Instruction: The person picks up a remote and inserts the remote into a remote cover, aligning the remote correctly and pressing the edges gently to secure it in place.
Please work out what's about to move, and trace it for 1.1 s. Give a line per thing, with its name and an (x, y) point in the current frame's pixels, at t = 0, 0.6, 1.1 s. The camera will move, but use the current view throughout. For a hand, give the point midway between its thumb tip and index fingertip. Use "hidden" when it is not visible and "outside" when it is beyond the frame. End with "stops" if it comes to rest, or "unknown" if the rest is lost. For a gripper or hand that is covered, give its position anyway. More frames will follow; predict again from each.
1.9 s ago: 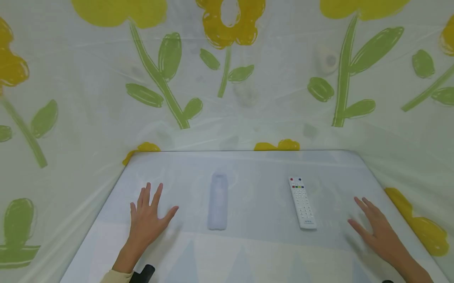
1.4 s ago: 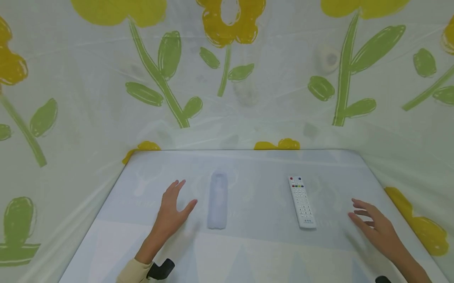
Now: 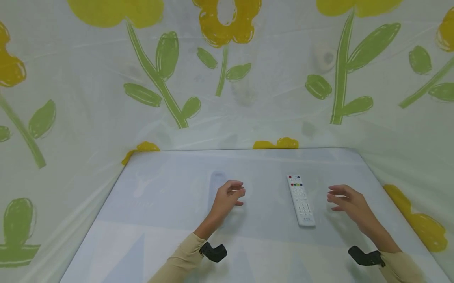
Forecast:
left hand: (243, 187) (261, 186) (274, 188)
right hand: (329, 193) (321, 190) (315, 188)

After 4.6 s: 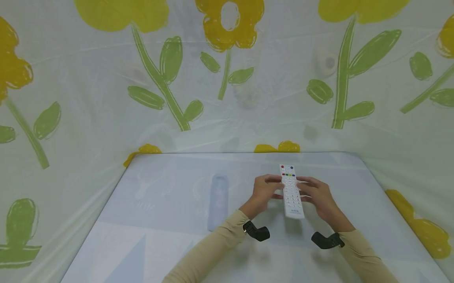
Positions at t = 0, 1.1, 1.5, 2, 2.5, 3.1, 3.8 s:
white remote control: (292, 191) (269, 182) (261, 179) (252, 178) (244, 174) (239, 172) (236, 161)
left hand: (283, 182) (261, 172) (252, 172) (244, 175) (237, 173) (233, 169) (227, 165)
right hand: (298, 180) (275, 174) (266, 174) (255, 175) (247, 175) (242, 172) (238, 165)

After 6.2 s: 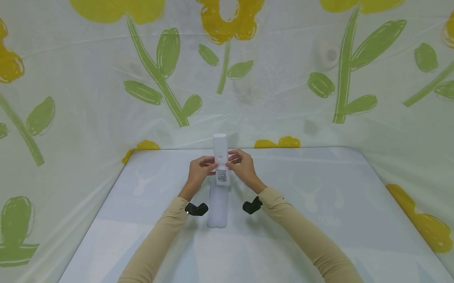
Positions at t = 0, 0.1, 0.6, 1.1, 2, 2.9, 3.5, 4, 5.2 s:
left hand: (216, 162) (215, 163) (215, 163) (212, 164) (212, 165) (208, 166) (213, 165) (214, 166) (215, 177)
right hand: (225, 158) (225, 159) (224, 160) (222, 167) (220, 183) (222, 189) (225, 188) (224, 175) (228, 171)

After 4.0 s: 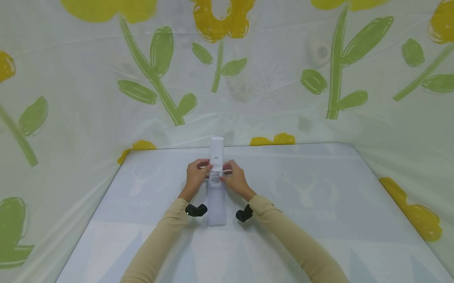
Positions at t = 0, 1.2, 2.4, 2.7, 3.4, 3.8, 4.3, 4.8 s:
white remote control: (216, 162) (221, 162) (228, 155) (228, 152) (227, 149) (228, 148) (231, 148) (233, 146)
translucent silicone remote cover: (216, 200) (221, 202) (230, 197) (230, 195) (231, 192) (231, 191) (236, 189) (235, 188)
left hand: (210, 164) (211, 174) (220, 167) (219, 164) (219, 160) (220, 159) (224, 158) (226, 158)
right hand: (220, 173) (224, 168) (232, 160) (233, 156) (232, 153) (233, 154) (235, 154) (238, 155)

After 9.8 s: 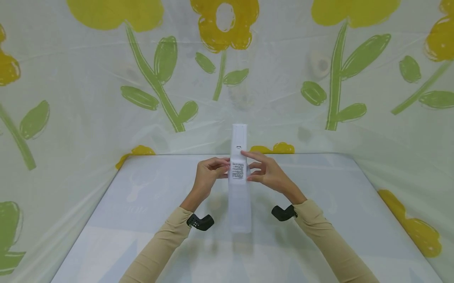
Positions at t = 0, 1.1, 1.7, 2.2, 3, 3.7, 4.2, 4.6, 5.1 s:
white remote control: (239, 153) (243, 154) (244, 155) (244, 158) (244, 161) stops
translucent silicone remote cover: (240, 200) (241, 199) (243, 200) (244, 204) (246, 207) stops
left hand: (228, 165) (232, 163) stops

